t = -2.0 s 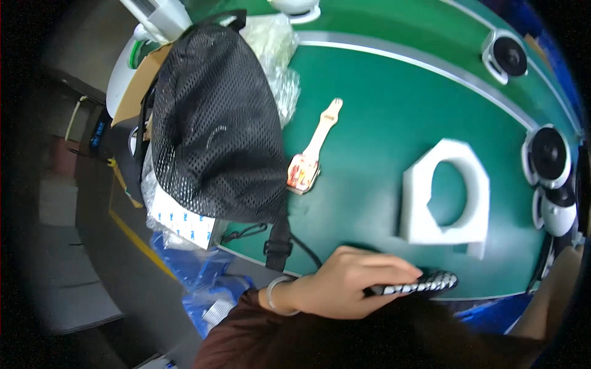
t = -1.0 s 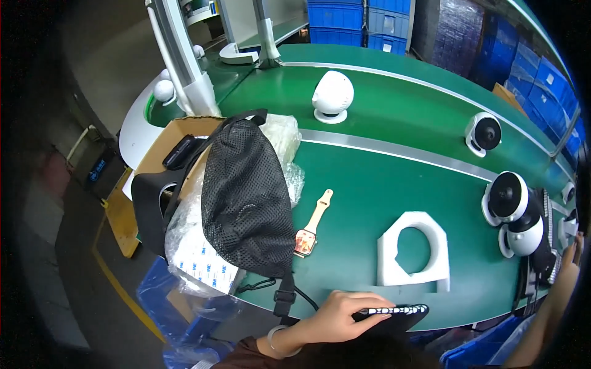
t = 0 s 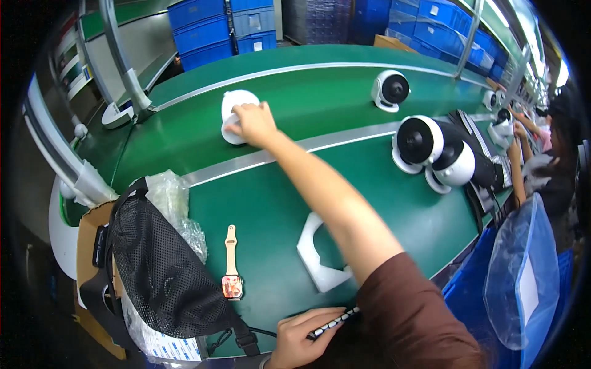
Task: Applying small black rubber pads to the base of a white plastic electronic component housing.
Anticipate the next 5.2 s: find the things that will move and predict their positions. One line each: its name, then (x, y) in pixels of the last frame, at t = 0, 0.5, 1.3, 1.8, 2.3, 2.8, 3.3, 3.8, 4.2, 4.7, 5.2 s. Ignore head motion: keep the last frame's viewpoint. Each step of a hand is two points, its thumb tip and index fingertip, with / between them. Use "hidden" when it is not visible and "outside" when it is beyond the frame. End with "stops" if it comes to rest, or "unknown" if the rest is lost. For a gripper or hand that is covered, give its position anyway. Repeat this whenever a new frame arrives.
black sheet of adhesive rubber pads: (336, 327) (348, 319) (379, 323) (385, 318) (361, 317) (348, 312) (364, 312) (365, 314) (332, 318) (370, 317) (395, 323)
white round plastic housing with ring base: (240, 113) (362, 258) (347, 251) (347, 251) (347, 251) (347, 251) (351, 251) stops
left hand: (339, 322)/(341, 312) (332, 318)/(332, 312) (366, 324)/(364, 311) (354, 321)/(362, 312) (331, 319)/(331, 311) (327, 315)/(330, 305) (347, 312)/(360, 294) (351, 316)/(361, 295) (322, 318)/(326, 307) (351, 321)/(359, 313) (380, 321)/(383, 316)
right hand: (226, 129)/(237, 112) (341, 238)/(342, 214) (402, 309)/(407, 302) (408, 298)/(413, 290) (391, 297)/(400, 292) (409, 305)/(417, 299) (365, 282)/(367, 278) (364, 283)/(367, 280) (380, 279)/(381, 262) (391, 318)/(397, 311) (410, 316)/(411, 309)

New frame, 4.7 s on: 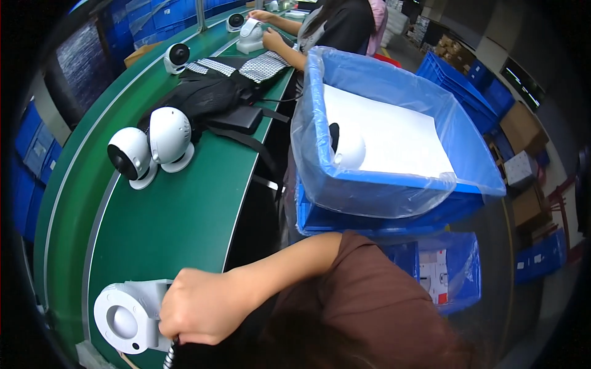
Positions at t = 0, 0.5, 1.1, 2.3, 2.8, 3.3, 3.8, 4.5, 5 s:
black sheet of adhesive rubber pads: (174, 352) (202, 340) (196, 348) (188, 344) (199, 351) (198, 342) (208, 347) (199, 352) (197, 355)
left hand: (177, 360)/(170, 353) (202, 340)/(193, 339) (193, 343)/(187, 343) (180, 345)/(154, 342) (191, 361)/(168, 365) (197, 367)/(188, 366) (202, 353)/(193, 357) (197, 352)/(187, 351) (192, 356)/(182, 353)
right hand: (188, 341)/(186, 333) (200, 329)/(189, 325) (201, 336)/(190, 331) (145, 300)/(148, 293) (152, 300)/(143, 290) (201, 310)/(186, 299) (207, 344)/(189, 328) (187, 342)/(175, 340) (183, 343)/(172, 341)

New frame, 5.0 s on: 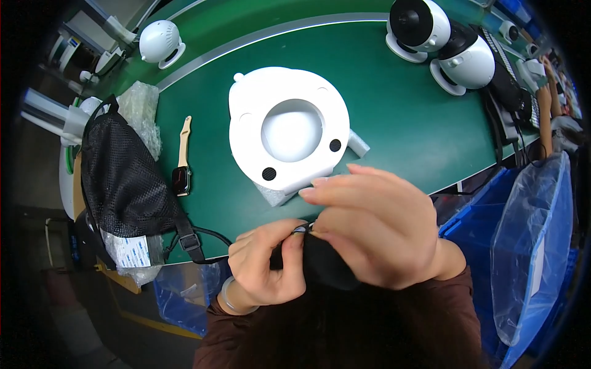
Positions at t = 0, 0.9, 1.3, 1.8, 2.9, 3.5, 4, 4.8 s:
black sheet of adhesive rubber pads: (319, 251) (322, 209) (321, 212) (333, 230) (287, 223) (303, 211) (303, 214) (290, 216)
white round plastic housing with ring base: (289, 128) (286, 129) (290, 133) (276, 132) (275, 130) (267, 127) (275, 126) (222, 26)
small round black rubber pad: (269, 173) (269, 173) (269, 173) (269, 173) (269, 173) (269, 173) (269, 173) (194, 47)
small round black rubber pad: (335, 146) (335, 146) (335, 146) (335, 146) (335, 146) hidden hidden (228, 40)
small round black rubber pad: hidden (324, 103) (325, 100) (306, 105) (311, 99) (311, 99) (311, 99) hidden
small round black rubber pad: hidden hidden hidden hidden (301, 252) (245, 127) (248, 128) (194, 24)
left hand: (292, 234)/(293, 225) (273, 211)/(272, 197) (264, 217)/(262, 206) (276, 232)/(272, 225) (250, 220)/(248, 213) (259, 200)/(257, 186) (264, 201)/(259, 185) (262, 224)/(260, 213)
right hand: (329, 229)/(329, 220) (332, 97)/(337, 95) (341, 90)/(346, 85) (306, 102)/(324, 105) (321, 230)/(320, 227) (261, 115)/(264, 106) (262, 117)/(270, 105) (207, 23)/(207, 15)

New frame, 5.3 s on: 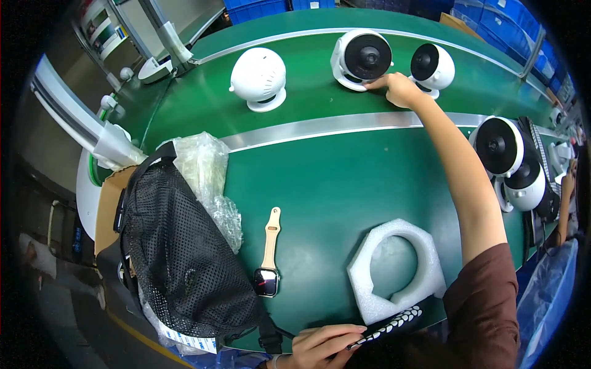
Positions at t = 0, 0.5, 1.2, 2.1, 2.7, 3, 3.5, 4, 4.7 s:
black sheet of adhesive rubber pads: (388, 330) (388, 330) (381, 327) (381, 338) (391, 347) (391, 347) (381, 330) (380, 330) (381, 340)
white round plastic housing with ring base: (361, 59) (387, 54) stops
white round plastic housing with ring base: (259, 78) (289, 67) (403, 151) (404, 280) (404, 280) (404, 280) (403, 281) (405, 277) (407, 284)
small round black rubber pad: hidden hidden hidden hidden hidden hidden (374, 304) (372, 300) (363, 296)
left hand: (360, 339)/(360, 334) (363, 336)/(364, 329) (352, 322)/(355, 317) (342, 335)/(343, 331) (376, 336)/(381, 336) (375, 335)/(379, 335) (368, 325)/(373, 320) (374, 322)/(379, 314) (352, 345)/(359, 339)
right hand: (389, 90)/(366, 86) (284, 116)/(279, 99) (413, 144)/(398, 120) (411, 338)/(422, 322) (404, 339)/(408, 336) (409, 333)/(415, 338) (398, 316)/(406, 316) (395, 307)/(400, 308) (416, 330)/(425, 317)

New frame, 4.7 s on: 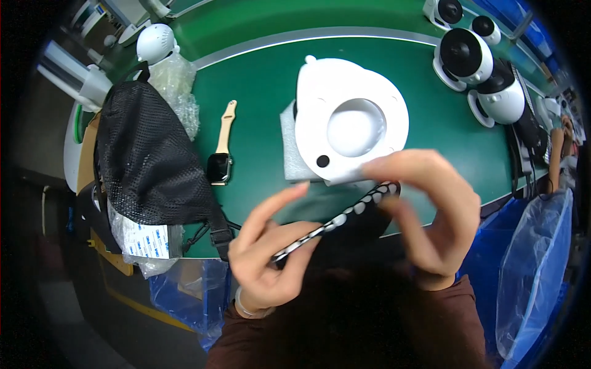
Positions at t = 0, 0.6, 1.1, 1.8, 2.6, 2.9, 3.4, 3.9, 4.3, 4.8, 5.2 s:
black sheet of adhesive rubber pads: (342, 228) (342, 244) (349, 237) (365, 210) (366, 214) (362, 212) (332, 243) (351, 244) (361, 240) (350, 224) (361, 214)
small round black rubber pad: hidden hidden hidden hidden hidden hidden hidden hidden hidden (422, 142) (385, 109)
left hand: (308, 236)/(311, 221) (332, 237)/(337, 221) (333, 224)/(333, 209) (338, 212)/(343, 193) (336, 214)/(344, 192) (334, 214)/(340, 194) (305, 251)/(312, 230) (335, 233)/(334, 224) unknown
right hand: (379, 198)/(384, 170) (374, 232)/(374, 227) (379, 221)/(381, 215) (397, 155)/(402, 152) (396, 156)/(402, 156) (394, 152)/(405, 139) (407, 163)/(407, 151) (387, 227)/(394, 216) (396, 230)/(396, 217) (433, 139)/(432, 133) (398, 101)/(399, 98)

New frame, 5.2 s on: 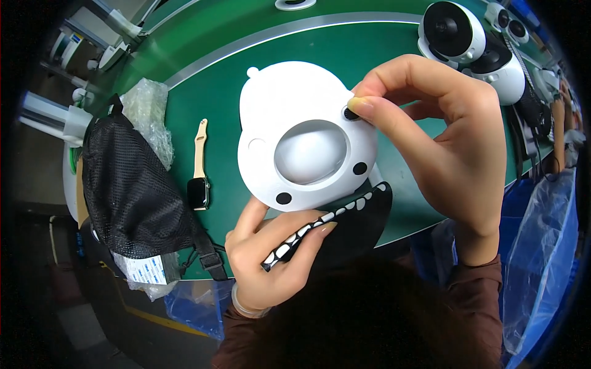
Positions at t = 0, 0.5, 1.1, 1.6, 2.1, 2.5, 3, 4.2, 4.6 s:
black sheet of adhesive rubber pads: (340, 231) (336, 229) (336, 228) (336, 226) (328, 228) (336, 226) hidden (317, 240) (309, 265)
small round black rubber pad: (360, 168) (360, 168) (360, 168) (356, 173) (346, 231) (359, 178) (356, 175) (342, 162) (351, 164)
left hand: (319, 234)/(311, 213) (318, 225)/(315, 210) stops
right hand: (362, 103)/(365, 99) (348, 100)/(363, 82) (380, 183)/(381, 165) (362, 178)/(373, 176) (372, 203)/(377, 202) (373, 179)/(377, 172) (369, 177)/(375, 171) (348, 162)/(360, 162) (342, 252)/(354, 240)

